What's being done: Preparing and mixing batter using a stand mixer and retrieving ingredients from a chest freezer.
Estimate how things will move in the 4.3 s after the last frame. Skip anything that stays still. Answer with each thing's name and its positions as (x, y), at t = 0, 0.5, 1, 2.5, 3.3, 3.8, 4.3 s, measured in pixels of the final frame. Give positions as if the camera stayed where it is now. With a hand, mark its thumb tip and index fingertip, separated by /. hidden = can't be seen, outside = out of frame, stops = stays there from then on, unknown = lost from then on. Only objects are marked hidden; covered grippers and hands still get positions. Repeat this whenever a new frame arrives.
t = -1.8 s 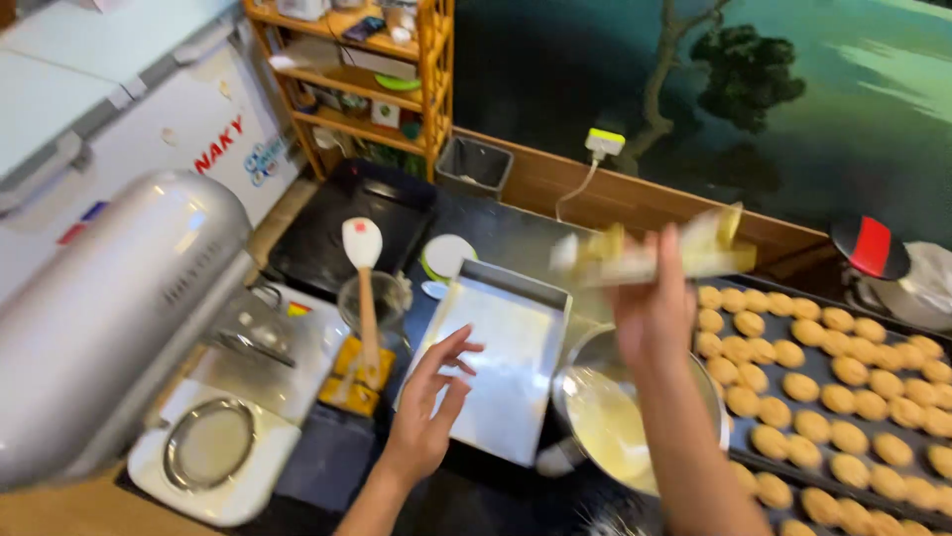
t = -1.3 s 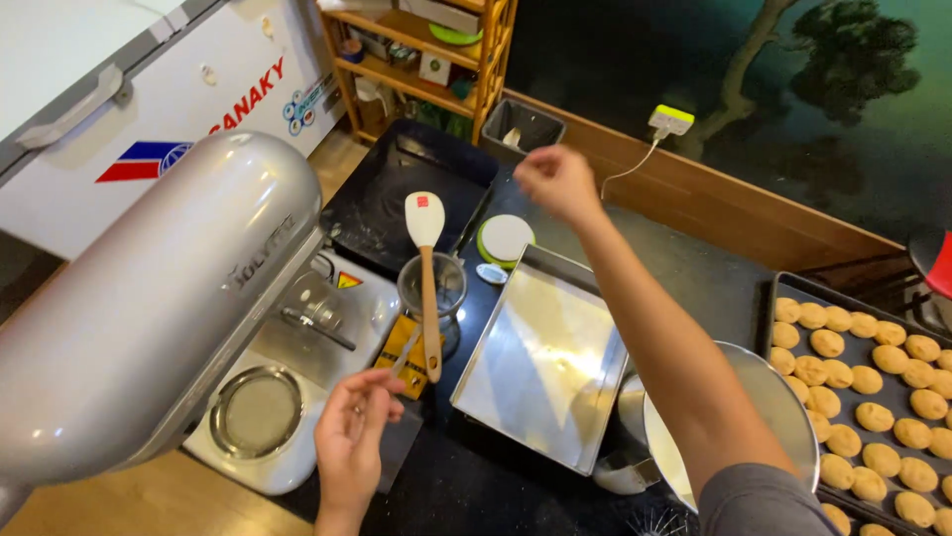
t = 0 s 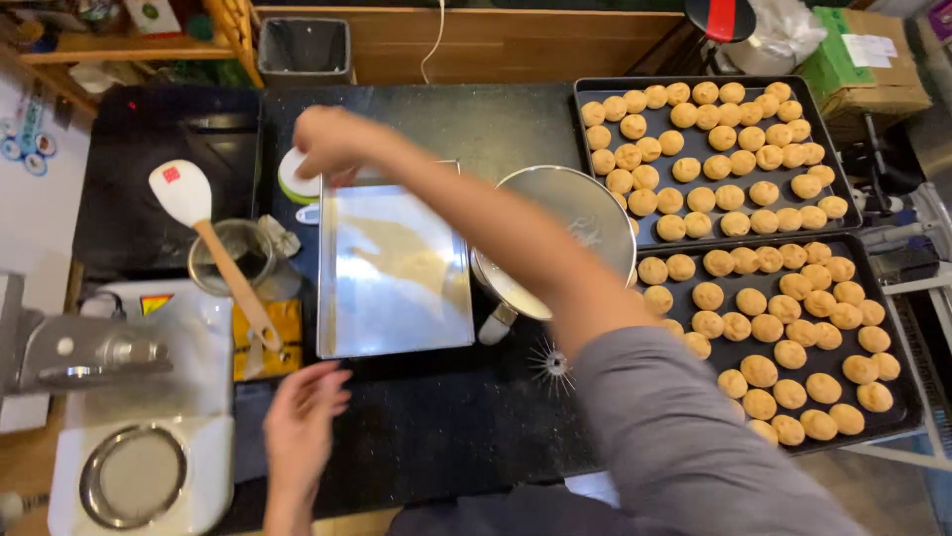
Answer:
steel mixing bowl: (553, 243) (527, 226) (568, 223) (439, 447) (434, 490) (444, 504) outside
silver tilt-head stand mixer: (52, 357) (52, 357) (52, 357) (52, 357) outside outside outside
left hand: (331, 379)/(332, 366) (496, 293)/(482, 305) (478, 319)/(495, 352) outside outside outside outside
right hand: (309, 178)/(316, 164) (578, 159)/(584, 144) (702, 149)/(665, 165) (526, 476)/(535, 452) (531, 453)/(521, 434) (543, 462)/(504, 438) (464, 508)/(438, 468)

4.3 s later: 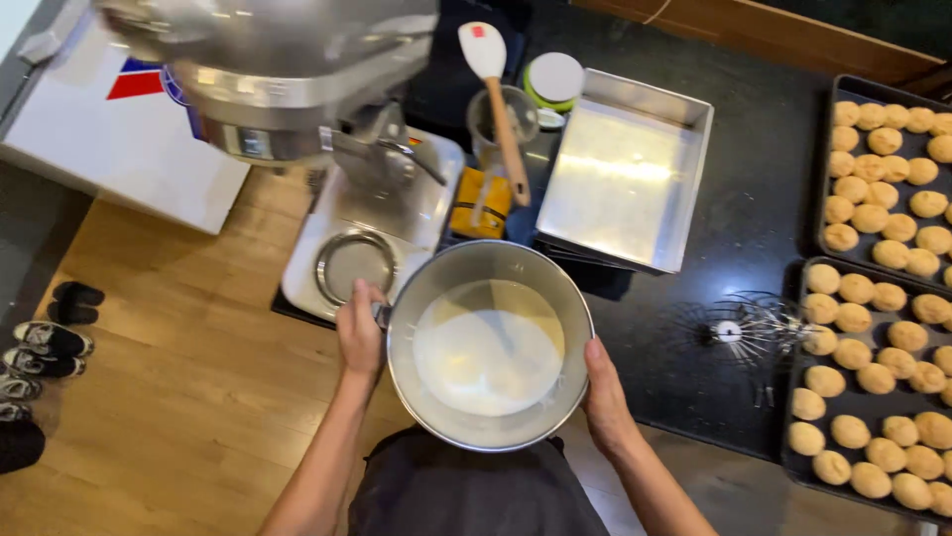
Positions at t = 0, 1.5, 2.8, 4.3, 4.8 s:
steel mixing bowl: (489, 344) (327, 233) (329, 262) stops
wire whisk attachment: (729, 329) (729, 329) (326, 294) (299, 257) (317, 262)
left hand: (359, 281)/(382, 316) (247, 298)/(230, 254) (340, 366)/(250, 255) (340, 283)/(287, 255) (246, 221)/(186, 197)
right hand: (595, 342)/(567, 323) (450, 205)/(449, 211) (336, 337)/(359, 257) (327, 205)/(316, 200) (340, 194)/(329, 188)

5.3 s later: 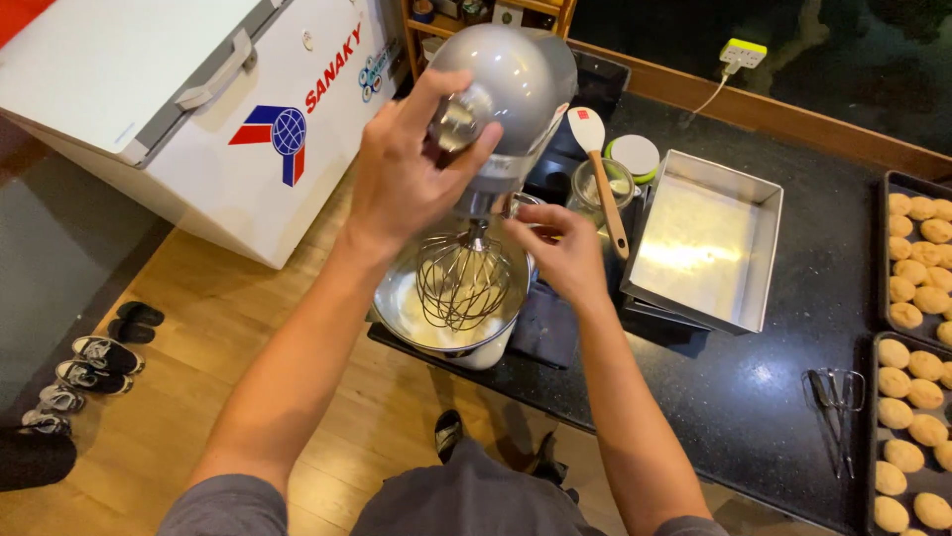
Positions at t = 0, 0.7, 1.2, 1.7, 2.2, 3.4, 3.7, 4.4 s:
silver tilt-head stand mixer: (498, 107) (479, 154) (475, 155) (477, 154) (477, 149) stops
left hand: (498, 133)/(467, 89) (443, 288)/(392, 259) (444, 285)/(394, 266) (444, 286)/(399, 266) (445, 283)/(397, 256) (371, 284)/(348, 264) (413, 307)/(358, 260) (449, 341)/(362, 247)
right hand: (510, 229)/(518, 215) (537, 241)/(547, 223) (532, 230)/(539, 215) (557, 154)/(558, 173) (570, 143)/(556, 178) (513, 204)/(517, 205) (527, 199)/(522, 204) (510, 190)/(509, 222)

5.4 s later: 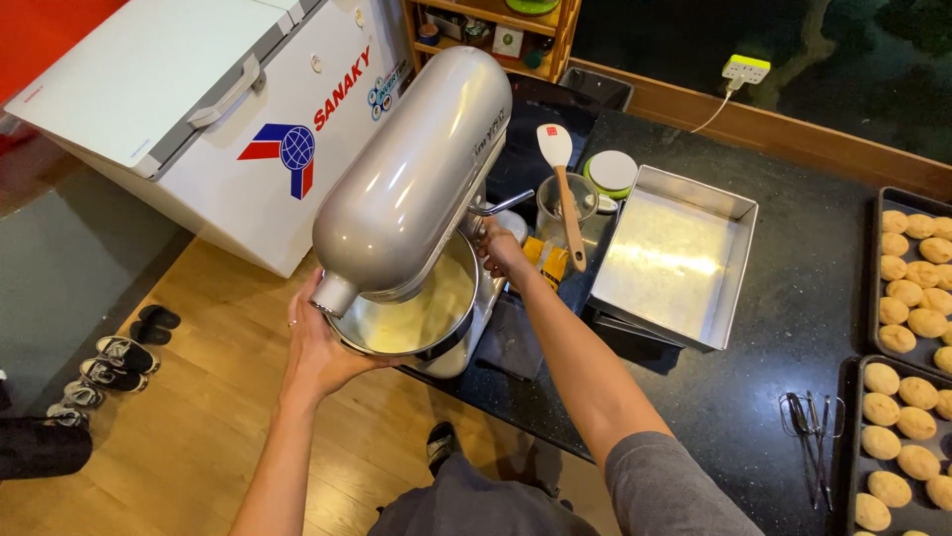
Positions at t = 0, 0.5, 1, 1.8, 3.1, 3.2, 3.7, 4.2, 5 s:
bunch of metal hand-mixer beaters: (812, 436) (812, 436) (812, 436) (812, 436) (812, 436) (789, 425) (793, 421) (791, 430) (791, 430)
left hand: (397, 364)/(316, 270) (396, 362)/(316, 268) (398, 361)/(314, 265) (395, 357)/(312, 264) (383, 329)/(306, 259) (383, 325)/(306, 262) (377, 310)/(285, 260) (377, 314)/(296, 267) (381, 325)/(309, 284)
right hand: (488, 212)/(481, 241) (487, 211)/(480, 243) (488, 215)/(482, 236) (487, 210)/(476, 242) (726, 403)/(745, 407) (738, 416)/(766, 417) (769, 440)/(804, 443) (596, 362)/(601, 351) (444, 233)/(457, 224)

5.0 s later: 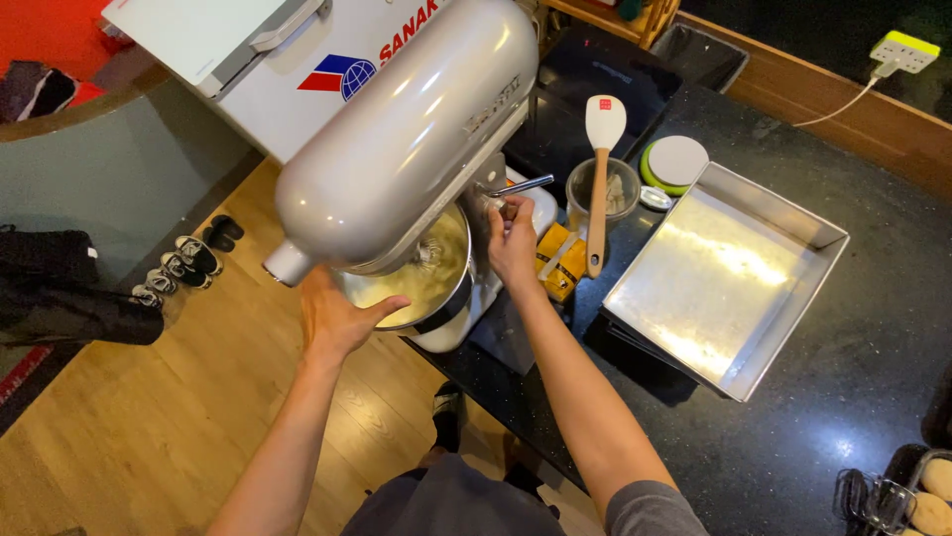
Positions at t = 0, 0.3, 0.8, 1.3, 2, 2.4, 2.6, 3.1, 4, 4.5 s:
paper tissue: hidden hidden hidden hidden (534, 224) (474, 359) (476, 365) (518, 338) (550, 353) (581, 342)
left hand: (405, 298)/(342, 246) (405, 299)/(342, 247) (410, 301)/(330, 252) (483, 359)/(392, 302) (488, 377)/(461, 315) (505, 385)/(469, 273) (504, 397)/(475, 266) (571, 416)/(549, 283) (452, 269)/(580, 253) (492, 272)/(602, 286)
right hand: (492, 207)/(508, 198) (490, 228)/(513, 211) (599, 355)/(601, 350) (607, 397)/(610, 388) (508, 270)/(520, 243) (467, 404)/(459, 383) (491, 409)/(479, 396) (529, 373)/(526, 347) (519, 367)/(516, 349) (554, 370)/(553, 342)

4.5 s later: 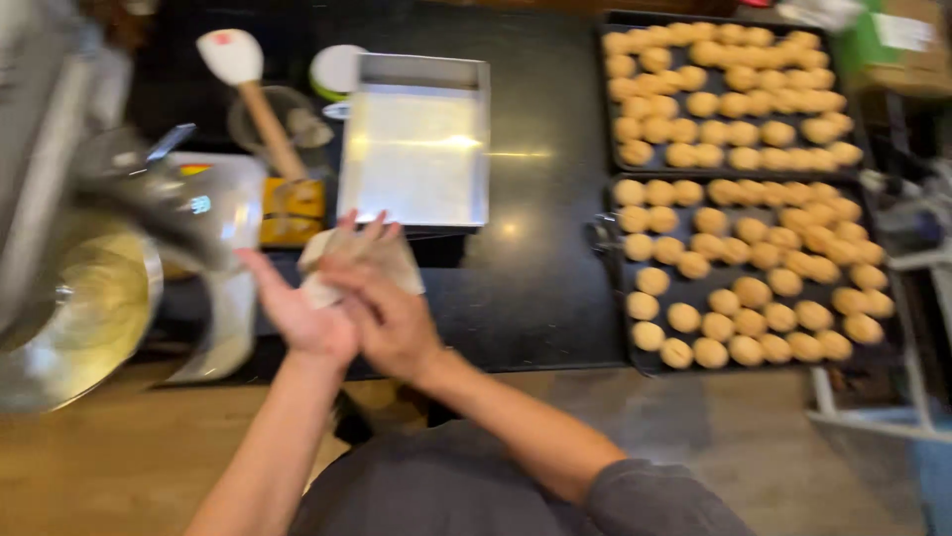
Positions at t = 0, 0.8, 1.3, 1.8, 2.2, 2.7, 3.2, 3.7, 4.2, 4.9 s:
bunch of metal hand-mixer beaters: (604, 246) (618, 258) (487, 181) (507, 150) (618, 166) (569, 191) (531, 175) (412, 129) (423, 165) (421, 178)
paper tissue: (361, 265) (367, 377) (384, 365) (400, 297) (419, 263) (420, 270) (422, 286) (386, 358) (380, 364) (401, 308)
large rectangular metal baking pan: (416, 141) (416, 141) (416, 141) (455, 161) (547, 166) (508, 190) (493, 207) (514, 242) stops
small rectangular metal baking pan: hidden hidden hidden hidden (442, 175) (435, 196) (430, 217) (444, 243) stops
left hand: (239, 248)/(357, 212) (306, 350)/(344, 340) (339, 310)/(365, 315) (399, 246)/(395, 259) (421, 233)/(412, 233) (412, 231)/(397, 232) (424, 252)/(415, 234) (376, 294)/(379, 298) (321, 335)/(353, 326) (329, 281)/(374, 261)
right hand: (350, 300)/(333, 277) (610, 280)/(631, 268) (507, 194)/(515, 192) (523, 179)/(528, 176) (607, 205)/(618, 205) (570, 221)/(578, 222) (538, 198)/(549, 208) (433, 138)/(439, 137) (423, 147)/(426, 135) (403, 283)/(406, 283)

